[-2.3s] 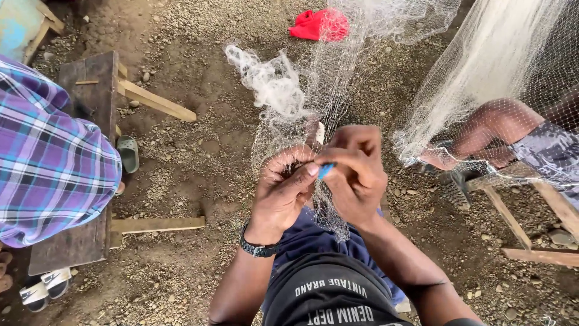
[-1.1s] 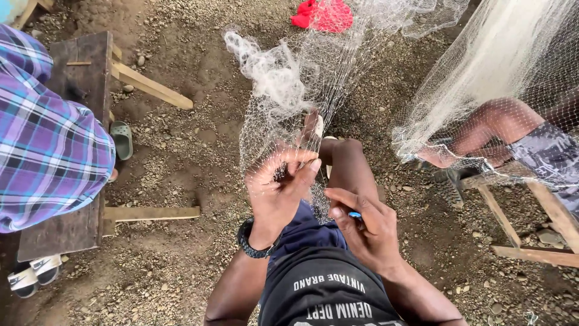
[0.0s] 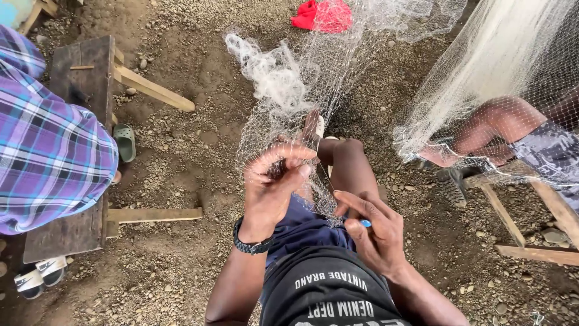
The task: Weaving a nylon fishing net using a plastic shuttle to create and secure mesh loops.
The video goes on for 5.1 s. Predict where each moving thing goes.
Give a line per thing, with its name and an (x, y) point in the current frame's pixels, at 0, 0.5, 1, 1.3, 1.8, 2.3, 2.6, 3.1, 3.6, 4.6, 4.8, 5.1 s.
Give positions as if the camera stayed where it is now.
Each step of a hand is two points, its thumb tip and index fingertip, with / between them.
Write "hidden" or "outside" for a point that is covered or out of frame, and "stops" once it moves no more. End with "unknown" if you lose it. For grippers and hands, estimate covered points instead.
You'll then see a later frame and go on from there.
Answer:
blue plastic netting shuttle: (365, 224) (326, 260) (365, 143) (345, 133) (327, 144) (450, 240) (363, 187) (350, 233) (436, 208) (322, 175) (313, 191) (316, 185)
left hand: (310, 172)/(308, 157) (334, 180)/(333, 169) (321, 161)/(322, 154) (317, 163)/(318, 153) (322, 162)/(321, 152) (327, 160)/(322, 144) (327, 160)/(329, 148) (316, 173)/(324, 163) (302, 159)/(302, 150) (319, 168)/(319, 155) (312, 158)/(315, 149) (294, 151)/(301, 149)
right hand: (350, 228)/(338, 195) (340, 264)/(317, 218) (367, 133)/(365, 133) (349, 127)/(338, 123) (326, 170)/(330, 132) (464, 238)/(459, 253) (352, 189)/(360, 178) (345, 212)/(333, 202) (432, 214)/(407, 183) (325, 186)/(332, 156) (315, 186)/(311, 175) (316, 177)/(302, 173)

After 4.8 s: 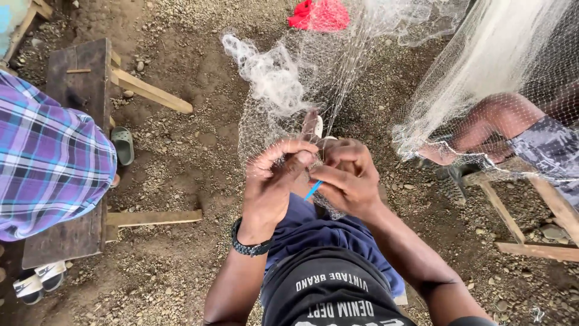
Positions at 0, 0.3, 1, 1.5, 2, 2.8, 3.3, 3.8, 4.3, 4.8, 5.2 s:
blue plastic netting shuttle: (315, 188) (317, 182) (428, 182) (498, 159) (391, 172) (329, 144) (332, 147) (362, 172) (422, 153) (393, 90) (401, 88)
white nylon fishing net: (293, 109) (291, 106) (282, 109) (283, 110) (285, 101) (295, 105) (291, 108) (282, 105) (275, 106) (279, 105) (280, 103)
left hand: (313, 155)/(316, 146) (295, 148)/(303, 146) (293, 161)/(293, 157) (291, 162)/(293, 154) (291, 145)/(290, 134) (309, 163)/(320, 160) (316, 163)/(318, 154) (313, 160)/(315, 147) (284, 160)/(291, 147) (309, 168)/(300, 150) (308, 166)/(298, 151)
right hand: (317, 183)/(312, 172) (318, 174)/(304, 170) (468, 199)/(453, 185) (493, 172)/(494, 160) (406, 186)/(388, 175) (339, 141)/(341, 132) (329, 148)/(333, 142) (346, 168)/(330, 156) (391, 136)/(388, 131) (358, 102)/(355, 89) (371, 89)/(368, 83)

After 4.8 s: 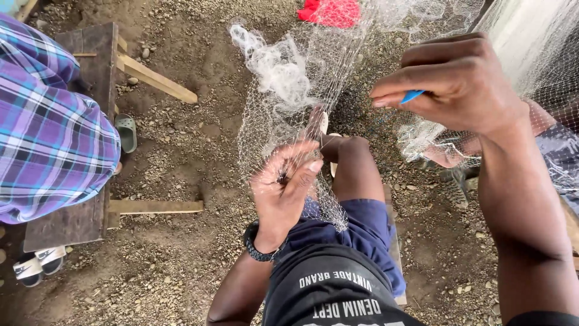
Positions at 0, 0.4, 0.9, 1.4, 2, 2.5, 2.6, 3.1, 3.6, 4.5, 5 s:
blue plastic netting shuttle: (413, 95) (419, 93) (341, 188) (356, 181) (417, 268) (392, 183) (363, 129) (307, 150) (404, 256) (379, 256) (409, 235)
white nylon fishing net: (293, 104) (294, 103) (298, 91) (310, 89) (309, 102) (289, 100) (281, 102) (285, 100) (298, 105) (313, 116) (314, 115)
left hand: (320, 169)/(312, 151) (318, 167)/(310, 152) (304, 133)/(312, 119) (304, 120)/(318, 117) (323, 171)/(322, 159) (283, 158)/(282, 152) (279, 154)/(283, 151) (288, 151)/(294, 152) (311, 168)/(314, 159) (335, 195)/(334, 180) (323, 199)/(331, 195)
right hand: (375, 106)/(373, 93) (388, 93)/(385, 87) (312, 202)/(317, 159) (334, 176)/(331, 162) (412, 261)/(360, 233) (379, 190)/(369, 168) (367, 133)/(342, 120) (319, 151)/(313, 140) (418, 265)/(414, 262) (356, 227)/(353, 217) (388, 223)/(382, 201)

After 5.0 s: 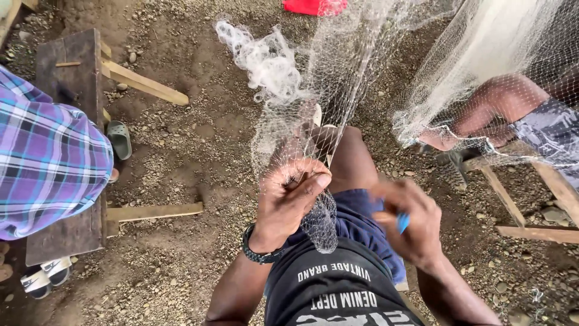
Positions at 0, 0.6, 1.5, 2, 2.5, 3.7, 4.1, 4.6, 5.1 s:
blue plastic netting shuttle: (403, 222) (411, 133) (476, 164) (431, 162) (299, 228) (437, 192) (362, 215) (360, 232) (370, 242)
white nylon fishing net: (300, 107) (288, 96) (292, 92) (298, 93) (301, 93) (285, 96) (296, 98) (297, 104) (302, 106)
left hand: (315, 192)/(322, 187) (302, 172)/(302, 161) (315, 160)/(313, 149) (314, 162)/(326, 147) (323, 156)/(322, 144) (297, 151)/(301, 140) (301, 148)/(311, 138) (302, 153)/(312, 145) (315, 178)/(310, 164)
right hand: (381, 211)/(374, 189) (418, 125)/(394, 115) (536, 191)/(506, 180) (434, 177)/(423, 165) (324, 222)/(303, 215) (431, 198)/(417, 186) (342, 203)/(336, 193) (341, 215)/(335, 207) (350, 229)/(343, 210)

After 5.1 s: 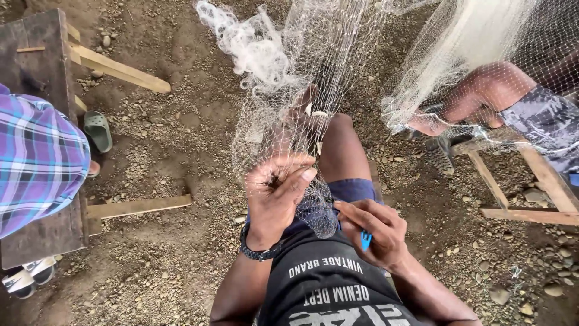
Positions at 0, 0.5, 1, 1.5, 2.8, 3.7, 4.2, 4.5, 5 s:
blue plastic netting shuttle: (365, 240) (287, 236) (348, 118) (325, 135) (341, 161) (505, 172) (362, 185) (338, 227) (332, 152)
left hand: (307, 175)/(302, 160) (320, 164)/(315, 159) (306, 165)/(305, 147) (324, 162)/(321, 159) (300, 155)/(314, 144) (306, 180)/(310, 172) (313, 169)/(310, 162) (326, 168)/(322, 155) (304, 169)/(314, 172)
right hand: (345, 227)/(337, 207) (305, 226)/(291, 209) (337, 125)/(331, 125) (323, 164)/(320, 153) (355, 156)/(338, 140) (569, 203)/(524, 187) (374, 191)/(363, 178) (357, 224)/(326, 191) (341, 148)/(343, 138)

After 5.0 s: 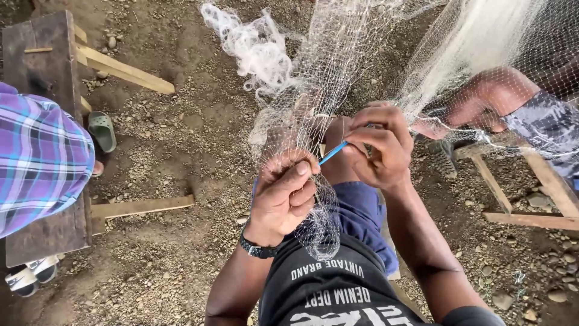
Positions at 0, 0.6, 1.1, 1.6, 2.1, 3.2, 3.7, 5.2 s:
blue plastic netting shuttle: (336, 150) (383, 149) (426, 34) (434, 60) (492, 84) (387, 155) hidden (325, 306)
white nylon fishing net: (297, 101) (287, 98) (292, 101) (286, 99) (285, 97) (252, 91) (263, 96) (244, 94)
left hand: (307, 168)/(318, 170) (301, 163)/(305, 146) (326, 178)/(322, 158) (277, 167)/(305, 156) (285, 162)/(300, 150) (257, 147)/(257, 135) (293, 159)/(293, 147) (248, 148)/(255, 139)
right hand: (344, 147)/(346, 137) (377, 150)/(354, 137) outside (503, 5)/(498, 4) (515, 82)/(519, 62) (380, 156)/(385, 161) outside/(296, 306) (355, 309)/(320, 285)

